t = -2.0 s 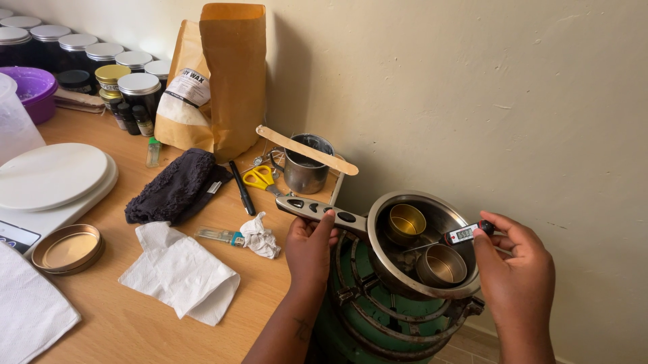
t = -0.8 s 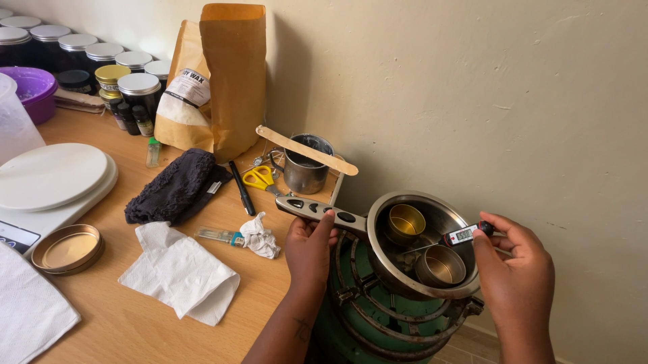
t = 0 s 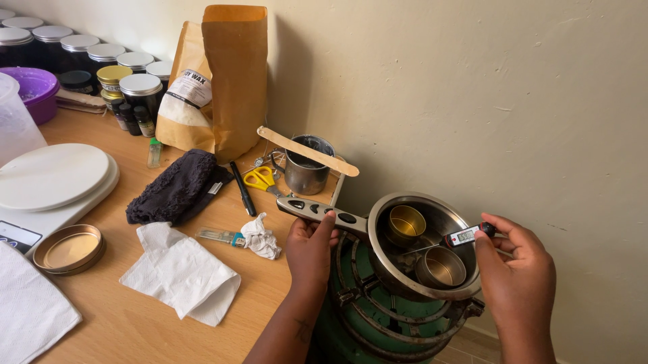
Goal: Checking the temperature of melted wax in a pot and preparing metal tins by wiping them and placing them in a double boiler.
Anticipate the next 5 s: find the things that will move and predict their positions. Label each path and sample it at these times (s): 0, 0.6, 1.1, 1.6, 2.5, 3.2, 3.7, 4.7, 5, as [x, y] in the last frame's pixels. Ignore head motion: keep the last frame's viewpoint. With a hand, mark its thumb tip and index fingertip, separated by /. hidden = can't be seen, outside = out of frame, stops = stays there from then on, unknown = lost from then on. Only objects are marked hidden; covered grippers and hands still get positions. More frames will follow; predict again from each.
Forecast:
digital probe thermometer: [464, 237] [459, 235] [460, 235] [462, 236] [481, 286] [362, 282] [347, 277] [313, 297] [288, 258]
crumpled tissue ball: [259, 238] [259, 238] [259, 238] [259, 238] [259, 238] [253, 239] [248, 240] [203, 221] [205, 217]
left hand: [331, 213]/[326, 219] [330, 212]/[327, 221] [330, 213]/[327, 217] [330, 212]/[327, 219] [302, 249]/[303, 241] [247, 258]/[267, 246] [239, 251]/[242, 225] [201, 227]/[203, 218] [199, 224]/[200, 213]
right hand: [482, 234]/[483, 217] [479, 235]/[476, 217] [480, 236]/[478, 216] [482, 237]/[480, 218] [504, 320]/[504, 310] [385, 318]/[388, 286] [365, 305]/[370, 277] [314, 317]/[327, 311] [287, 282]/[292, 266]

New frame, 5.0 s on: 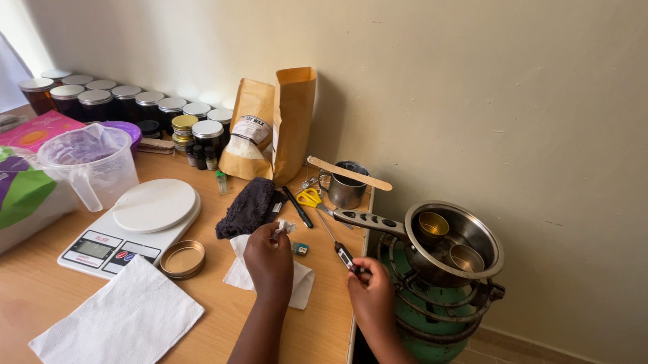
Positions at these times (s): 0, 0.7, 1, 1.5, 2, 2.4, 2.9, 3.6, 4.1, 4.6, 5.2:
digital probe thermometer: [345, 258] [317, 235] [317, 230] [319, 231] [320, 233] [327, 240] stops
crumpled tissue ball: [283, 227] [308, 237] [315, 239] [305, 232] [219, 185] [222, 190] [224, 197] stops
creased white paper napkin: [248, 271] [248, 271] [248, 271] [248, 271] [248, 271] [264, 269] [260, 309] [277, 283] [290, 291] [300, 310] [299, 260]
dark fuzzy cloth: [250, 208] [250, 208] [250, 208] [250, 208] [250, 208] [260, 206] [259, 198] [249, 207] stops
left hand: [280, 233]/[279, 225] [311, 235]/[299, 217] [314, 234]/[323, 233] [306, 239]/[312, 233] [220, 187]/[217, 181] [233, 191]/[220, 177] [232, 217]/[241, 209] [268, 248]/[260, 260] [304, 274]/[296, 239] [305, 306]/[290, 306] [300, 245]/[294, 245]
right hand: [350, 275]/[352, 263] [313, 254]/[316, 227] [319, 247]/[318, 232] [321, 253]/[310, 226] [312, 257]/[301, 234] [282, 266]/[292, 264] [286, 297]/[292, 301] [314, 292]/[300, 253] [308, 275]/[308, 254] [325, 261]/[327, 250] [328, 262]/[315, 274]

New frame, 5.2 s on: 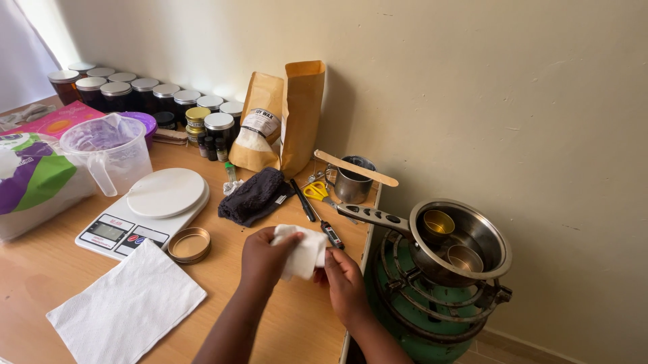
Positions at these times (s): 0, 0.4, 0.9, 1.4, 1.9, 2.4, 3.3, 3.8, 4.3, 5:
creased white paper napkin: [301, 251] [334, 240] [377, 256] [373, 255] [371, 256] [357, 243] [303, 256] [253, 243] [217, 210] [239, 225]
small yellow-gold tin: [438, 223] [438, 223] [438, 223] [436, 222] [444, 220] [451, 221] [330, 233] [274, 219] [261, 211] [265, 217]
left hand: [300, 235]/[295, 235] [323, 245]/[326, 249] [358, 245]/[351, 268] [358, 245]/[348, 268] [358, 245]/[349, 268] [358, 244]/[360, 243] [304, 228]/[319, 227] [267, 220]/[270, 219] [238, 233]/[235, 228] [249, 241]/[254, 239]
right hand: [327, 253]/[315, 265] [335, 267]/[329, 277] [427, 219]/[429, 224] [442, 225]/[438, 237] [457, 213]/[461, 213] [459, 214]/[464, 215] [346, 253]/[334, 253] [317, 252]/[314, 233] [208, 251]/[210, 229] [181, 257]/[189, 234]

